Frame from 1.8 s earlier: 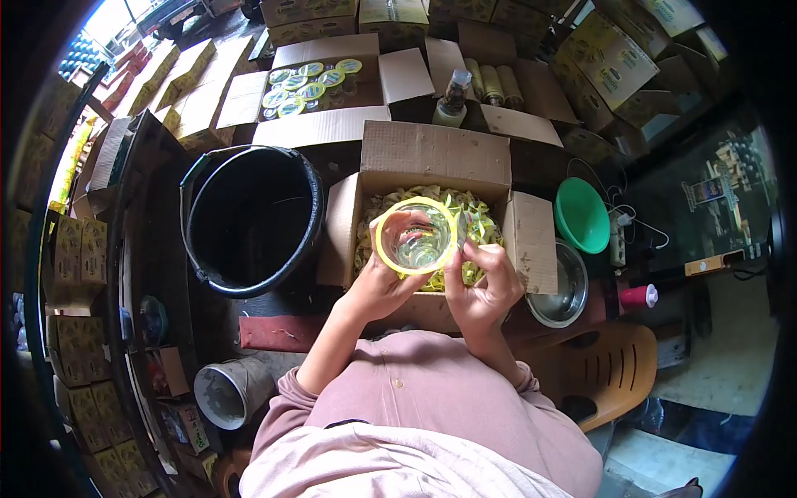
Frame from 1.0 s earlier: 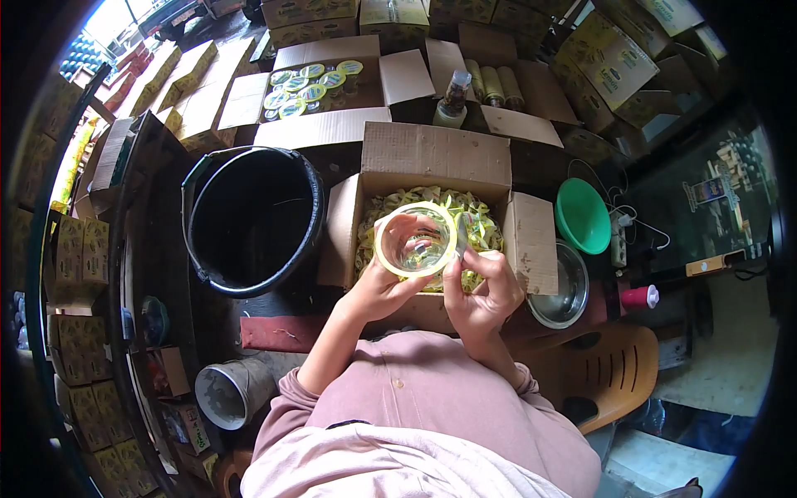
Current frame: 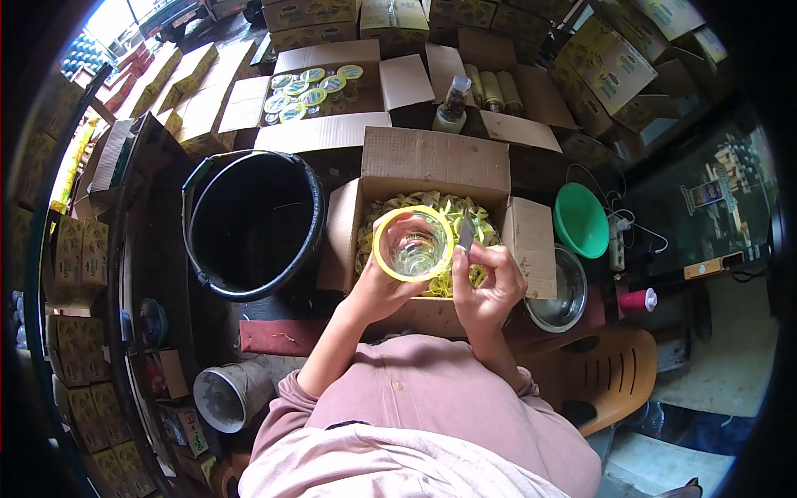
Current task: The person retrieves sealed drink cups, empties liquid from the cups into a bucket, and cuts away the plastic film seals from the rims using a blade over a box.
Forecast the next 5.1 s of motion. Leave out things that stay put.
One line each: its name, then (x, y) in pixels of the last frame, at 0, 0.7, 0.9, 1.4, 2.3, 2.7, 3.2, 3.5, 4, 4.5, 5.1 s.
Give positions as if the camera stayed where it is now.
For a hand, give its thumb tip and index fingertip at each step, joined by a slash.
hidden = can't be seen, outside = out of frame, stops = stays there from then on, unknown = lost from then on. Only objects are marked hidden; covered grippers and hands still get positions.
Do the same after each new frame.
clear plastic cup with yellow rim: (413, 245) (420, 253) (418, 251) (424, 261) (415, 254) (422, 267) (416, 249) (419, 247) (415, 247) (416, 246) (421, 245)
flat metal blade: (467, 232) (462, 232) (462, 237) (463, 234) (454, 240) (457, 244) (464, 235) (461, 237) (463, 239) (459, 245) (465, 222)
left hand: (434, 278)/(410, 214) (436, 286)/(420, 222) (434, 285)/(418, 223) (434, 295)/(428, 233) (437, 287)/(416, 222) (435, 302)/(426, 233) (438, 283)/(416, 220) (434, 280)/(416, 220) (428, 280)/(416, 219) (430, 276)/(401, 218) (429, 276)/(410, 218)

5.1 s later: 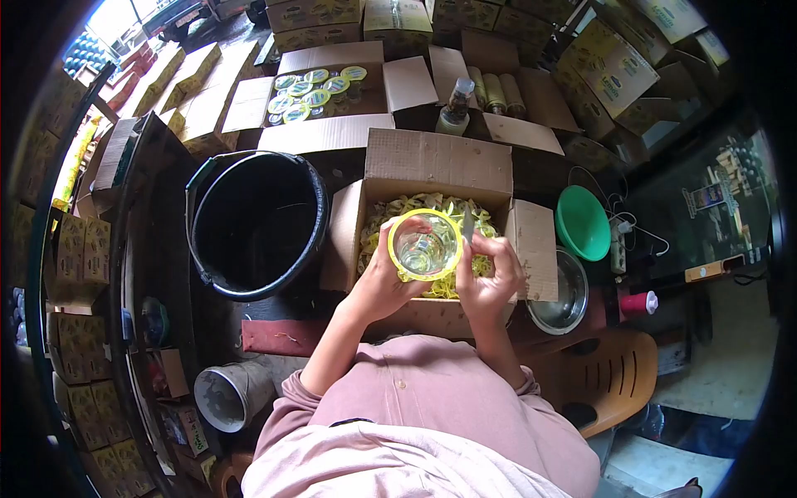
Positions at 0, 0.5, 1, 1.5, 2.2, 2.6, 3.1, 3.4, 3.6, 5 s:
clear plastic cup with yellow rim: (425, 247) (426, 248) (419, 246) (417, 253) (421, 269) (418, 271) (398, 270) (359, 278) (340, 274) (476, 77)
flat metal blade: (468, 224) (465, 234) (462, 242) (460, 239) (460, 247) (474, 245) (519, 290) stops
left hand: (432, 277)/(414, 220) (434, 279)/(411, 222) (442, 280)/(423, 220) (439, 286)/(421, 225) (438, 303)/(431, 245) (426, 282)/(427, 240) (376, 270)/(401, 216) (316, 267)/(365, 225) (301, 262)/(338, 223) outside
right hand: (465, 244)/(472, 241) (462, 254)/(468, 249) (455, 262)/(464, 258) (457, 257)/(466, 254) (454, 266)/(461, 261) (485, 256)/(486, 241) (516, 289)/(530, 276) (517, 285)/(540, 273) (462, 269)/(479, 246) (482, 72)/(494, 54)

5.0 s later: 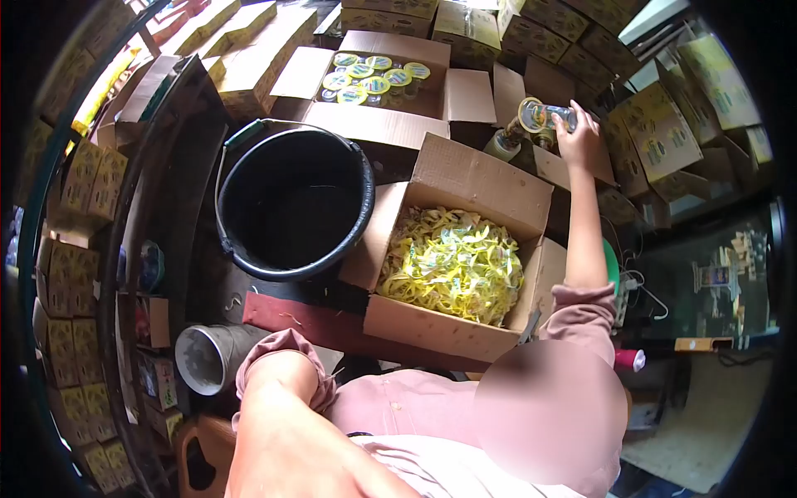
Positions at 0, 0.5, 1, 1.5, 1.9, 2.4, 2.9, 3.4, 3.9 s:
clear plastic cup with yellow rim: (548, 117) (525, 127) stops
plastic drink cup with yellow lemon film seal: hidden hidden hidden hidden hidden (416, 102) (391, 108) (286, 240) (289, 222)
left hand: outside (286, 237)/(285, 235) (288, 227)/(282, 233) (314, 226)/(301, 219) (307, 230)/(295, 224) (308, 229)/(294, 225) (313, 223)/(300, 212) (291, 226)/(286, 209) (283, 209)/(279, 194)
right hand: (555, 114)/(570, 100) (510, 136)/(530, 117) (502, 144)/(523, 130) (495, 105)/(503, 98) (366, 106)/(383, 101) (405, 101)/(420, 98) (409, 135)/(417, 106) (421, 282)/(411, 285) (551, 331)/(556, 330)

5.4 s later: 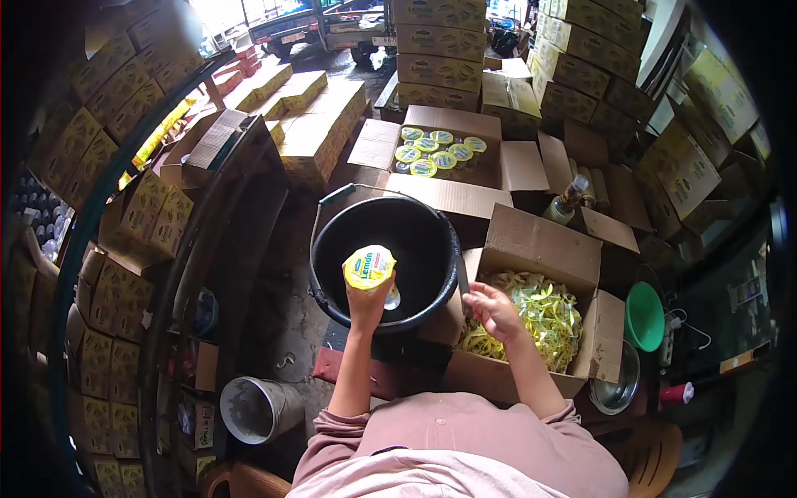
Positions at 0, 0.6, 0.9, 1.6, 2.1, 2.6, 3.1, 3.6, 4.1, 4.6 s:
flat metal blade: (463, 281) (463, 254) (406, 263) (395, 272) (427, 264) (395, 262) (389, 269) (389, 270) (409, 278) (448, 297)
plastic drink cup with yellow lemon film seal: (375, 276) (384, 276) (387, 277) (388, 277) (381, 273) (383, 274) (384, 275) (387, 275) (387, 261) (367, 266)
left hand: (397, 275)/(369, 257) (410, 283)/(378, 255) (411, 286)/(382, 254) (413, 289)/(385, 255) (403, 284)/(371, 254) (407, 281)/(366, 258) (406, 278)/(368, 258) (408, 282)/(371, 260) (405, 271)/(383, 241) (381, 270)/(400, 249)
right hand: (468, 297)/(466, 285) (474, 276)/(473, 261) (435, 277)/(416, 261) (425, 285)/(401, 271) (467, 270)/(446, 264) (421, 285)/(409, 267) (407, 285)/(396, 269) (410, 289)/(401, 280) (433, 296)/(421, 285) (465, 316)/(458, 298)

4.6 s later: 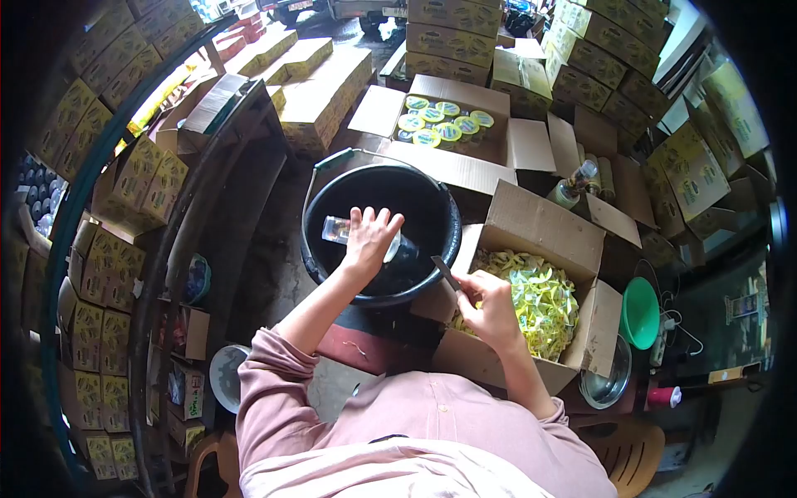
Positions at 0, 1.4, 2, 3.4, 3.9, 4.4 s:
flat metal blade: (446, 274) (460, 272) (471, 271) (582, 326) (596, 331) (613, 327)
plastic drink cup with yellow lemon film seal: (361, 235) (343, 222) (361, 271) (367, 272) (378, 274) (379, 275)
left hand: (376, 241)/(398, 219) (358, 225)/(365, 202) (374, 289)/(365, 263) (380, 292)/(361, 264) (395, 291)/(369, 267) (398, 290)/(367, 270)
right hand: (462, 295)/(455, 276) (473, 293)/(469, 274) (482, 294)/(480, 271) (578, 350)/(590, 333) (592, 353)/(602, 336) (607, 347)/(617, 332)

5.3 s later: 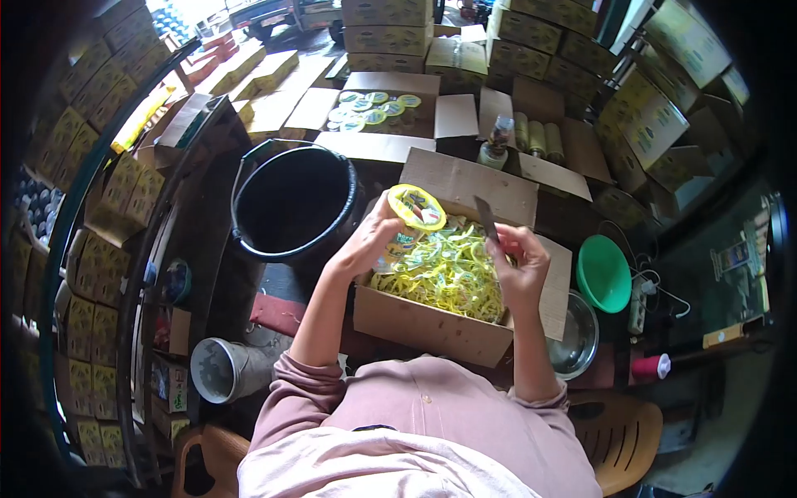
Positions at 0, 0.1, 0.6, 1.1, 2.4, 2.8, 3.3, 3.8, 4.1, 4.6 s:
flat metal blade: (487, 220) (479, 219) (480, 213) (479, 223) (494, 233) (489, 242) (489, 221) (487, 241) (486, 252) (501, 234)
plastic drink cup with yellow lemon film seal: (408, 219) (428, 222) (446, 225) (455, 231) (464, 261) (472, 272) (475, 237) (470, 260) (469, 274) (466, 249)
left hand: (403, 223)/(409, 198) (443, 253)/(426, 189) (449, 253)/(442, 200) (455, 255)/(446, 206) (473, 290)/(481, 260) (463, 304)/(492, 286) (479, 263)/(477, 208) (479, 294)/(494, 247) (473, 307)/(496, 272) (468, 278)/(464, 216)
right hand: (491, 242)/(494, 226) (498, 231)/(496, 218) (508, 226)/(504, 212) (507, 235)/(502, 221) (507, 239)/(505, 214) (495, 234)/(504, 208) (510, 218)/(504, 192) (502, 246)/(500, 215) (502, 244)/(503, 219) (525, 237)/(523, 229)

